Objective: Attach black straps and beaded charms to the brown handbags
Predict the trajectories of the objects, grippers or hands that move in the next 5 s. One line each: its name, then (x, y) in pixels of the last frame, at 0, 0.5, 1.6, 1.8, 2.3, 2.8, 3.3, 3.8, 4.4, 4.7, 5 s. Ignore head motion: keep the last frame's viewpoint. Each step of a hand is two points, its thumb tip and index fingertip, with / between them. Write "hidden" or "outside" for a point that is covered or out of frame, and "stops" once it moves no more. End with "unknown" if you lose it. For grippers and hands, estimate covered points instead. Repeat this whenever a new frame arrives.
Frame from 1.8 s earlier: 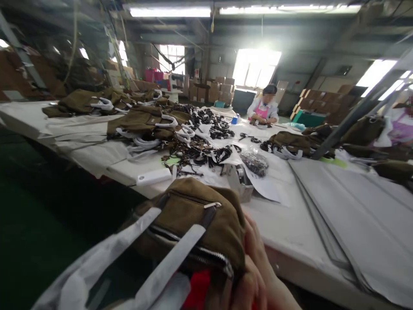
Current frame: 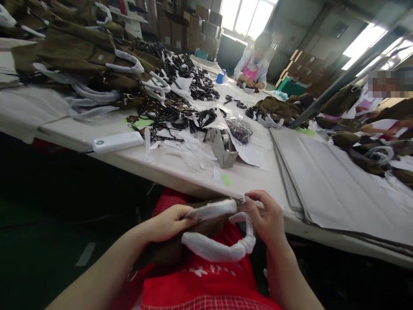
brown handbag with white-wrapped handles: (194, 231) (191, 231) (183, 229) (181, 229) (179, 231) (178, 225) (182, 220) (181, 222) (179, 233) stops
small green sticker: hidden hidden hidden hidden hidden hidden (226, 179) (231, 167) hidden hidden hidden
left hand: (198, 219)/(193, 226) (192, 220)/(192, 208) (192, 195)/(196, 186) (192, 197)/(196, 187) (187, 199)/(195, 188) (180, 193)/(190, 186) stops
right hand: (247, 200)/(245, 196) (214, 249)/(202, 219) (182, 222)/(181, 229) (190, 213)/(189, 214) (188, 217)/(183, 214) (198, 209)/(199, 212) (228, 182)/(228, 183) (232, 174)/(228, 176) (186, 214)/(183, 215) (195, 206)/(190, 204) (191, 202)/(186, 204)

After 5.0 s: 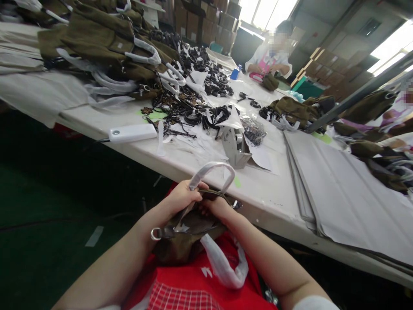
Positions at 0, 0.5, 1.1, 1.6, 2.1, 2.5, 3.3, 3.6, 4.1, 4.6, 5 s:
brown handbag with white-wrapped handles: (188, 229) (188, 233) (198, 216) (209, 217) (195, 228) (195, 223) (193, 223) (197, 220) (201, 218) (201, 222) (203, 227)
left hand: (200, 200)/(207, 190) (202, 203)/(209, 193) (215, 219)/(228, 208) (212, 211)/(218, 217) (209, 191)/(207, 202) (206, 191)/(209, 195) (203, 189)/(204, 198) (208, 188)/(206, 197) (209, 183)/(205, 191) (212, 185)/(207, 195) (212, 198)/(215, 203)
right hand: (200, 200)/(195, 201) (189, 227)/(180, 226) (217, 213)/(220, 225) (223, 222)/(219, 227) (206, 208)/(204, 214) (214, 175)/(211, 174) (211, 178)/(210, 180) (225, 188)/(223, 191) (236, 186)/(234, 189) (256, 179)/(256, 176) (217, 189)/(212, 189)

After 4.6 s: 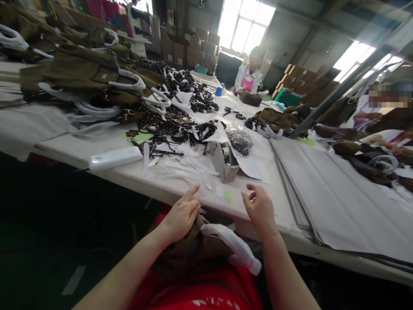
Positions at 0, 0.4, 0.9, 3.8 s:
brown handbag with white-wrapped handles: (190, 250) (192, 256) (182, 258) (176, 225)
left hand: (200, 205)/(197, 216) (201, 221)/(205, 225) (191, 211)/(196, 220) (166, 137)/(165, 141)
right hand: (245, 193)/(246, 189) (206, 209)/(201, 210) (205, 221)/(203, 231) (197, 211)/(190, 222)

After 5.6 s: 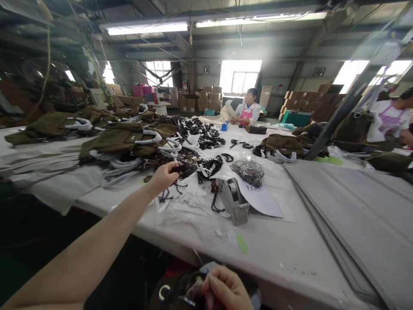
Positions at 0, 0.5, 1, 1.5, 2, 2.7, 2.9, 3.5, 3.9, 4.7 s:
brown handbag with white-wrapped handles: (187, 291) outside outside outside outside outside outside outside outside outside
black strap with metal clasps: (185, 170) (193, 290) outside outside (175, 272) (176, 290) (177, 289) (178, 300) (181, 296) (155, 302)
left hand: (180, 174)/(179, 175) outside unknown
right hand: (213, 276)/(205, 291) (212, 285)/(211, 298) outside outside (205, 308)/outside outside outside outside outside/(194, 308) outside/(200, 304)

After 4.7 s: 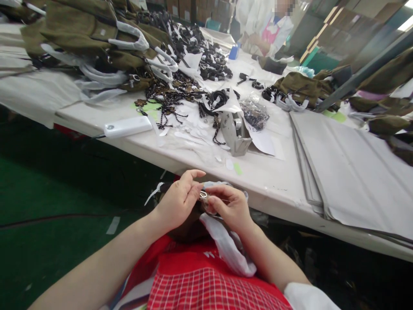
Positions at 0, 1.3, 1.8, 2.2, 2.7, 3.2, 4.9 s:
brown handbag with white-wrapped handles: (190, 224) (194, 224) (191, 225) (192, 221) (188, 225) (177, 218) (181, 225)
left hand: (203, 184)/(205, 177) (204, 204)/(205, 214) (205, 207)/(205, 216) (206, 210)/(201, 220) (206, 210)/(198, 223) (165, 169)/(167, 173) unknown
right hand: (207, 197)/(205, 194) (210, 211)/(204, 204) (209, 213)/(202, 206) (203, 221)/(207, 216) (201, 224)/(204, 219) (193, 224)/(205, 227) (183, 245)/(187, 245)

